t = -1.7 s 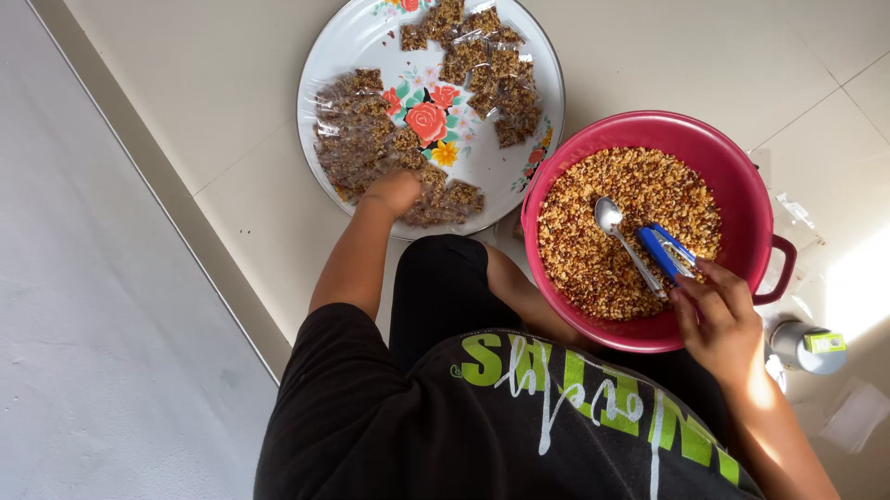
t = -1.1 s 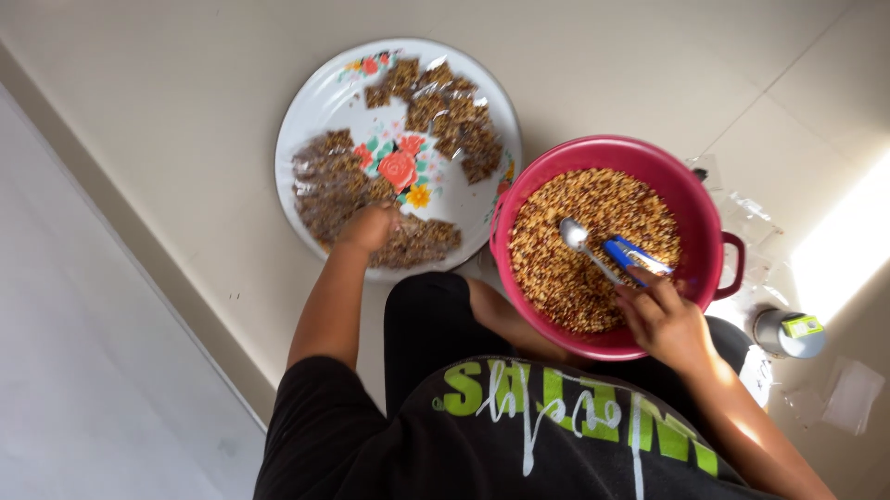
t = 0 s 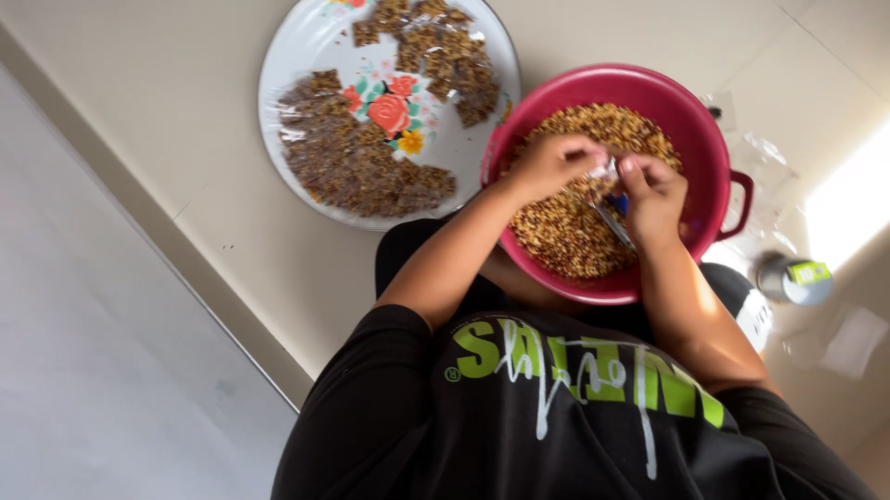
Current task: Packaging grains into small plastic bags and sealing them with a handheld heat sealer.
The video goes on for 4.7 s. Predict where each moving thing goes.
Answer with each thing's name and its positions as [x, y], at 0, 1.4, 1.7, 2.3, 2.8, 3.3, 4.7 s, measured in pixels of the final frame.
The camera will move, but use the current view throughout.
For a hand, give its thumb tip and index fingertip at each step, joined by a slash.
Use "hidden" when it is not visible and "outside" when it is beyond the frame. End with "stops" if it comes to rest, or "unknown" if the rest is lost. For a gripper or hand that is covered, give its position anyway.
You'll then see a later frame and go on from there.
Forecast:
small clear bag of grains: [601, 176] [591, 189] [593, 189] [588, 192] [587, 190] [590, 172] [587, 189]
left hand: [603, 162]/[606, 160] [593, 162]/[600, 157] [587, 163]/[598, 157] [585, 168]/[595, 169] [588, 172]/[592, 173] [581, 154]/[585, 154] [581, 171]/[584, 170]
right hand: [623, 160]/[622, 160] [606, 168]/[610, 153] [610, 166]/[616, 157] [609, 168]/[611, 161] [594, 174]/[600, 164] [614, 161]/[613, 164] [601, 177]/[602, 179]

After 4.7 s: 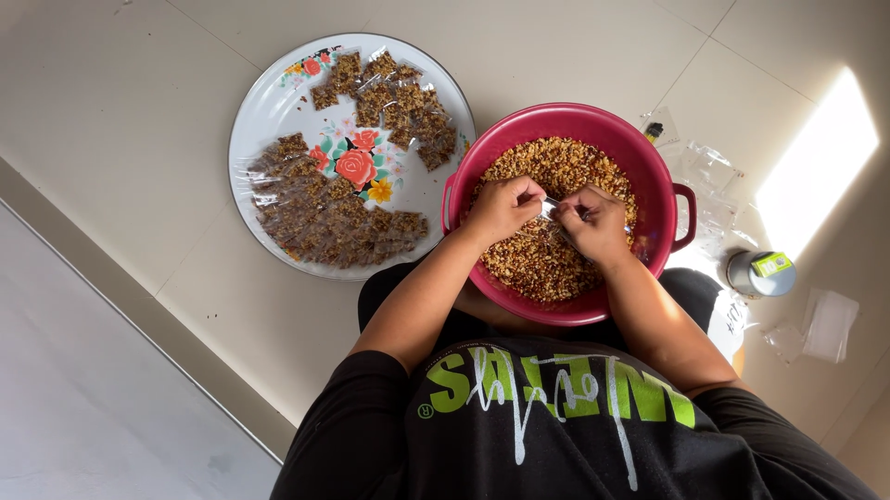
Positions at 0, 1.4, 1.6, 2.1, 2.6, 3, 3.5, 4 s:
blue stapler: hidden [582, 214] [584, 210] [586, 177] stops
left hand: [539, 202]/[542, 200] [542, 190]/[545, 186] [538, 199]/[539, 197] [543, 206]/[544, 204] [541, 206]/[541, 204] [556, 203]/[541, 215] stops
right hand: [559, 204]/[561, 205] [582, 237]/[600, 205] [586, 234]/[599, 207] [572, 182]/[570, 184] [563, 184]/[569, 183] [558, 194]/[568, 189] stops

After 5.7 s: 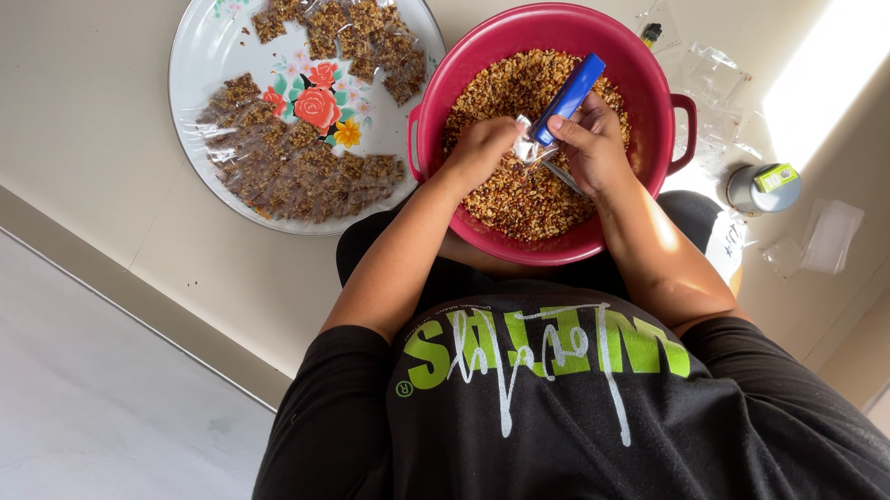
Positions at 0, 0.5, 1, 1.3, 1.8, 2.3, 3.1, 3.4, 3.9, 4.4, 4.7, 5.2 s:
left hand: [519, 125]/[504, 148] [550, 145]/[538, 147] [545, 153]/[534, 148] [541, 156]/[532, 150] [542, 148]/[535, 142] [551, 158]/[547, 146] [539, 149]/[539, 141] [553, 163]/[545, 133] [547, 157]/[537, 149] [546, 157]/[536, 152] [546, 156]/[535, 153] [552, 163]/[538, 153]
right hand: [549, 120]/[562, 103] [543, 127]/[558, 108] [538, 131]/[556, 108] [541, 133]/[556, 111] [539, 132]/[558, 105] [585, 99]/[567, 103] [551, 125]/[565, 103] [551, 132]/[563, 109] [550, 140]/[566, 113] [543, 138]/[559, 112] [543, 140]/[560, 114] [551, 134]/[563, 113]

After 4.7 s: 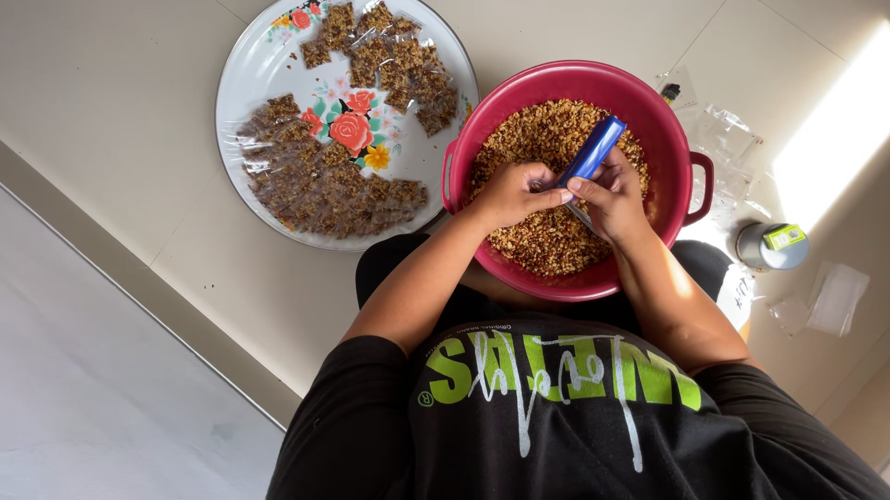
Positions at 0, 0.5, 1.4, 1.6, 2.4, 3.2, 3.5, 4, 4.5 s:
blue stapler: [592, 154] [592, 155] [602, 140] [606, 139] [616, 145] stops
small clear bag of grains: [545, 185] [545, 183] [549, 164] [557, 163] [569, 163] [569, 172] [567, 165] [566, 158] [573, 153]
left hand: [568, 196]/[558, 192] [573, 203]/[560, 192] [550, 189]/[552, 157] [559, 186]/[557, 156] [560, 183]/[562, 160] [564, 175]/[562, 173] [559, 167]/[558, 171] [557, 167]/[551, 159] [569, 173]/[550, 134]
right hand: [566, 181]/[583, 159] [573, 176]/[586, 159] [618, 171]/[631, 130] [620, 177]/[634, 125] [570, 176]/[577, 175] [572, 170]/[574, 176] [565, 171]/[570, 172] [567, 172]/[574, 170] [583, 164]/[591, 166]

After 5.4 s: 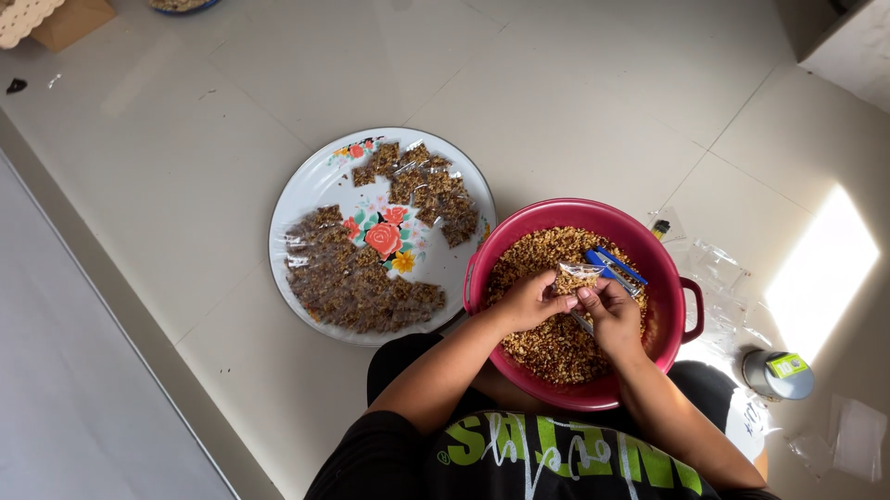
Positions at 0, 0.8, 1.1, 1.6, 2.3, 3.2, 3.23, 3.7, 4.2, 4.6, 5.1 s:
small clear bag of grains: [576, 279] [574, 279] [579, 282] [580, 284] [575, 286] [573, 279] [574, 279] [578, 286] [573, 274] [566, 261] [573, 278]
left hand: [578, 296]/[575, 288] [570, 287]/[566, 290] [575, 287]/[572, 286] [574, 292]/[569, 286] [567, 286]/[567, 280] [561, 288]/[560, 283] [561, 289]/[560, 283] [562, 289]/[562, 286] [565, 281]/[562, 274] [574, 293]/[568, 283] [571, 292]/[569, 280]
right hand: [584, 288]/[588, 295] [572, 293]/[590, 294] [578, 290]/[591, 295] [582, 287]/[590, 292] [573, 286]/[579, 286] [581, 281]/[580, 284] [580, 281]/[580, 280] [579, 286]/[579, 280] [578, 283]/[582, 285] [562, 297]/[576, 271] [585, 288]/[590, 288]

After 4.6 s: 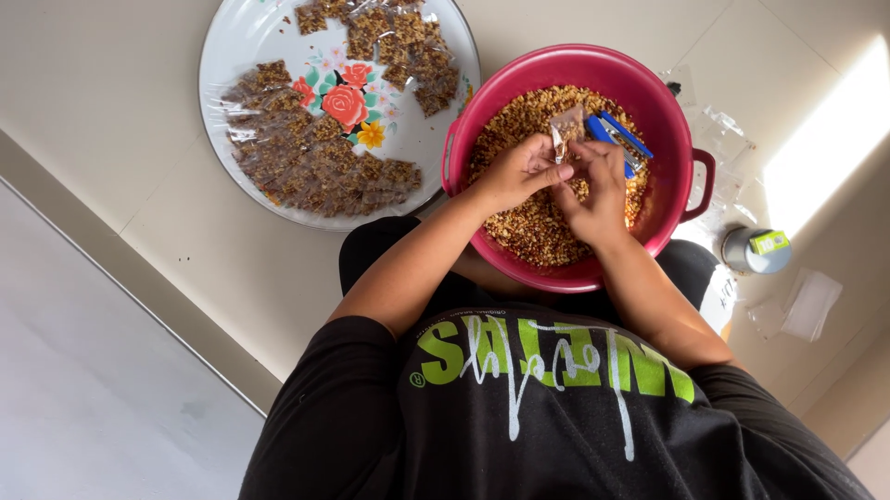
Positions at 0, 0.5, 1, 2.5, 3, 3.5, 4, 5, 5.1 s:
small clear bag of grains: [566, 131] [571, 151] [573, 158] [354, 36] [324, 38] [310, 50] [340, 37] stops
left hand: [570, 170]/[564, 158] [567, 169]/[566, 155] [566, 170]/[569, 156] [352, 44]/[347, 32] [273, 82]/[276, 71] [332, 85]/[315, 57] [283, 82]/[265, 44] [270, 89]/[268, 92] [267, 91]/[260, 88]
right hand: [555, 176]/[575, 143] [581, 165]/[587, 165] [580, 168]/[584, 171] [540, 203]/[542, 202] stops

